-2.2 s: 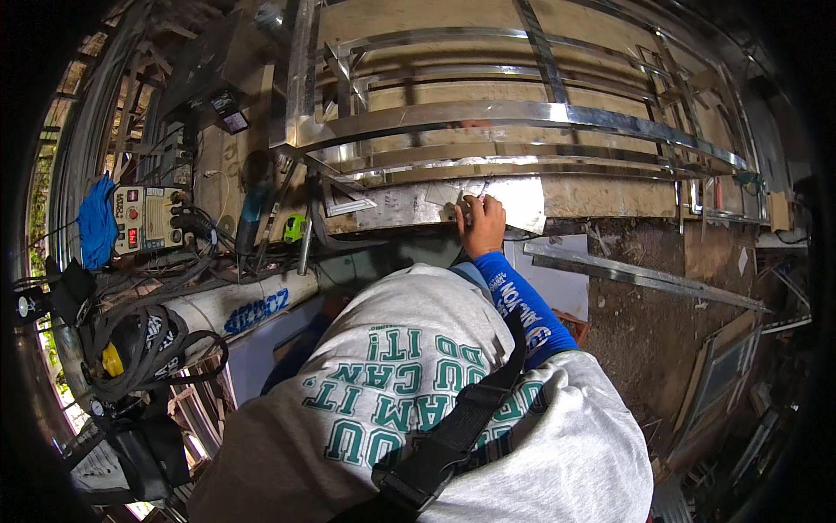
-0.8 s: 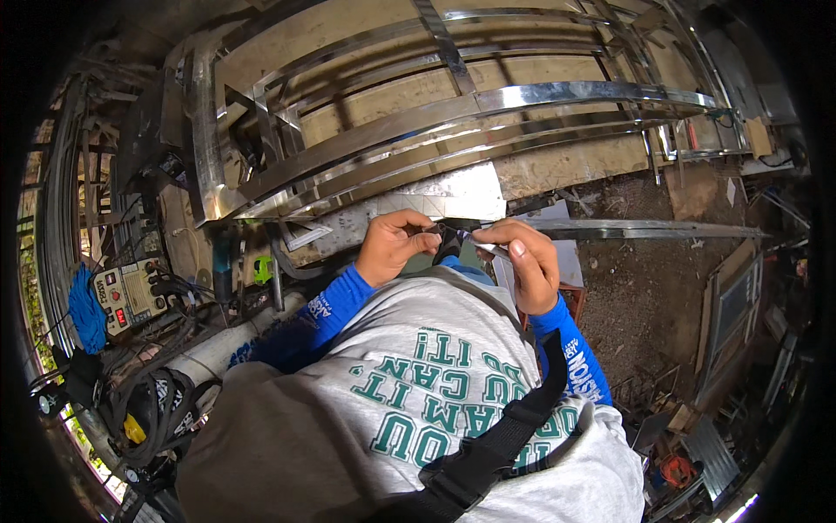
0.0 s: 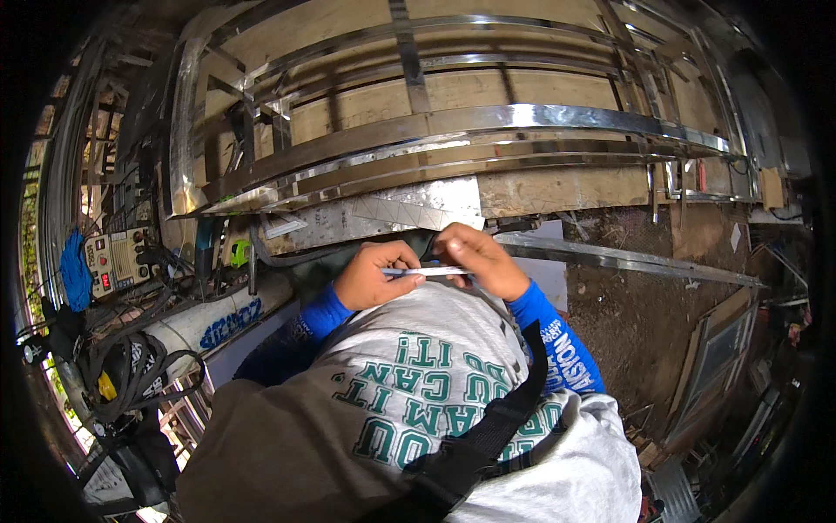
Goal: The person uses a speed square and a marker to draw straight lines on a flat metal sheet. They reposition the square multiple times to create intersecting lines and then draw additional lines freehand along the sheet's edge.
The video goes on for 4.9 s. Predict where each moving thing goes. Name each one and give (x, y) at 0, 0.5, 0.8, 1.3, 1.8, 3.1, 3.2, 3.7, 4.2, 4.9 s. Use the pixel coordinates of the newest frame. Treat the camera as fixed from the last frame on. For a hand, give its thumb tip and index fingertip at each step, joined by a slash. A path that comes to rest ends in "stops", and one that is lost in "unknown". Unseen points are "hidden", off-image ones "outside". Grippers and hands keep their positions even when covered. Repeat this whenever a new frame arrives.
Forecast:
white marker pen: (431, 272) (402, 282) (394, 272) (365, 249) (268, 234) hidden hidden hidden hidden hidden
green tape measure: (239, 251) (239, 251) (239, 251) (239, 251) hidden (241, 252) (238, 252) (239, 257) (280, 296) (236, 235)
small flat metal plate: (449, 205) (449, 205) (449, 205) (442, 209) (455, 206) (441, 276) (434, 286) (460, 271) (448, 281) (463, 275)
left hand: (422, 281)/(417, 273) (394, 283)/(391, 275) (392, 272)/(387, 266) (346, 260)/(360, 243) (261, 243)/(259, 236) (251, 252)/(239, 246) (248, 250)/(240, 247) (235, 250)/(238, 251) (285, 276)/(286, 282) (244, 229)/(247, 229)
right hand: (447, 243)/(437, 253) (405, 258)/(405, 272) (395, 246)/(397, 255) (468, 228)/(462, 239) (491, 220)/(481, 219) (423, 275)/(437, 279) (421, 286)/(434, 288) (449, 270)/(458, 271) (439, 282)/(445, 282) (447, 279)/(454, 280)

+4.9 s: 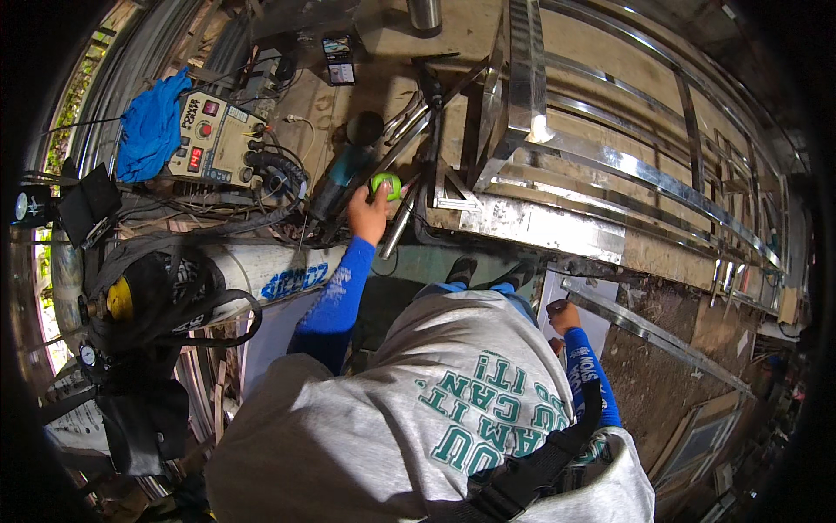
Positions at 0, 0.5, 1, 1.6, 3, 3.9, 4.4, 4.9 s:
white marker pen: hidden hidden hidden (388, 205) (570, 351) (532, 382) (572, 345) (569, 352)
green tape measure: (384, 187) (404, 168) stops
left hand: (386, 184)/(381, 187) (398, 188)/(385, 182) (389, 200)/(385, 198) (384, 213)/(379, 207) (462, 250)/(466, 241) (527, 285)/(512, 274) (525, 282)/(523, 274) (522, 288)/(518, 286)
right hand: (544, 306)/(546, 308) (550, 316)/(552, 318) (542, 313)/(544, 313) (543, 309)/(545, 310) (564, 347)/(564, 356) (526, 384)/(524, 387) (575, 338)/(569, 345) (568, 355)/(568, 363)

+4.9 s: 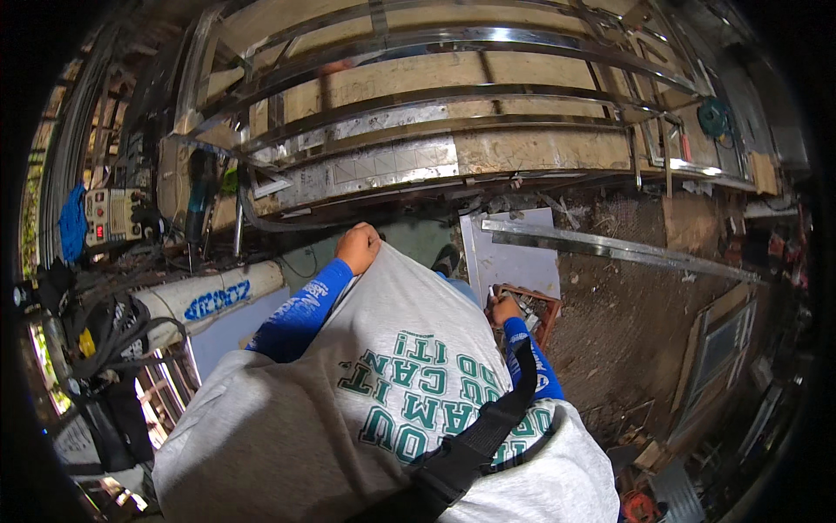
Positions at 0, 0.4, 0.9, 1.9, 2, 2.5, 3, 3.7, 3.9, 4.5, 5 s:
white marker pen: (492, 293) (515, 262) (496, 248) (479, 239) (476, 236) (522, 209) (519, 165) (489, 156) stops
left hand: (377, 241)/(374, 240) (373, 276)/(371, 276) (340, 298)/(341, 299) (453, 256)/(443, 257) (451, 254)/(441, 257) (396, 262)/(394, 271) (368, 170)/(365, 163) (382, 176)/(383, 161) stops
right hand: (491, 297)/(497, 305) (510, 271)/(518, 273) (483, 252)/(487, 253) (456, 245)/(458, 246) (454, 243)/(456, 244) (500, 210)/(501, 207) (501, 163)/(504, 159) (468, 157)/(472, 155) stops

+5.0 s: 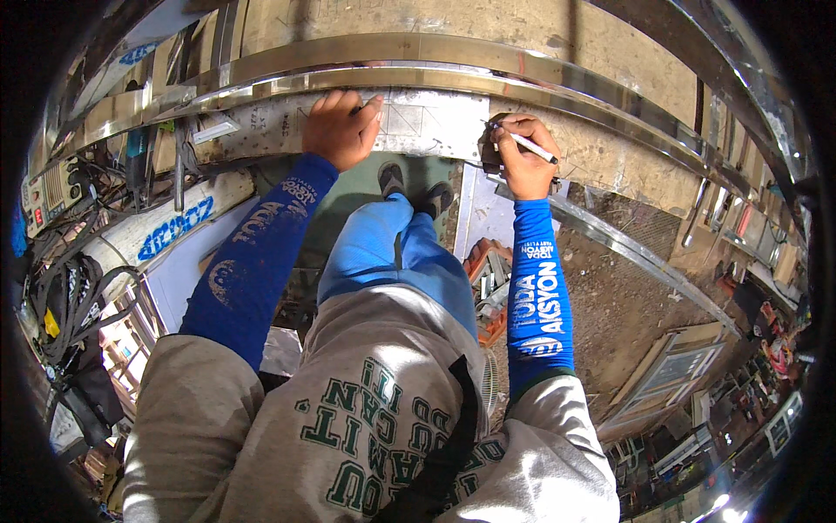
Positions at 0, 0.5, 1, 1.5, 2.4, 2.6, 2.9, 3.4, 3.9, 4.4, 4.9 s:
white marker pen: (526, 144) (526, 144) (525, 143) (525, 142) (525, 143) (525, 142) (526, 142) (525, 142) (523, 142) (524, 142) (510, 157)
right hand: (499, 131)/(505, 131) (498, 131)/(504, 130) (500, 131)/(505, 131) (499, 131)/(504, 130) (499, 131)/(505, 131) (498, 131)/(503, 131) (499, 131)/(503, 130) (498, 131)/(503, 130) (497, 131)/(503, 131) (498, 131)/(503, 133) (483, 147)/(488, 146)

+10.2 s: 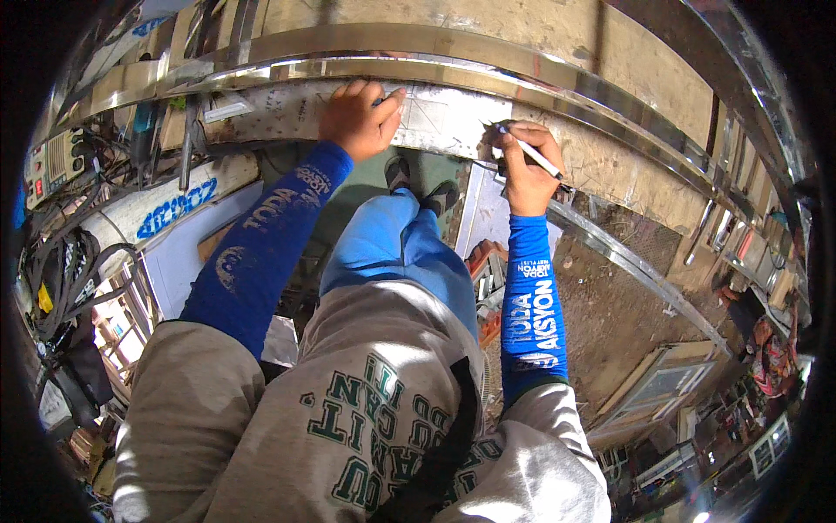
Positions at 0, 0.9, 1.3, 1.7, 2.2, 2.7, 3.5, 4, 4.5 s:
white marker pen: (530, 152) (514, 140) (514, 141) (514, 141) (523, 144) (498, 152) stops
right hand: (505, 137)/(510, 136) (487, 128)/(492, 127) (487, 129)/(493, 126) (488, 128)/(494, 127) (495, 131)/(500, 131) (473, 142)/(478, 141) stops

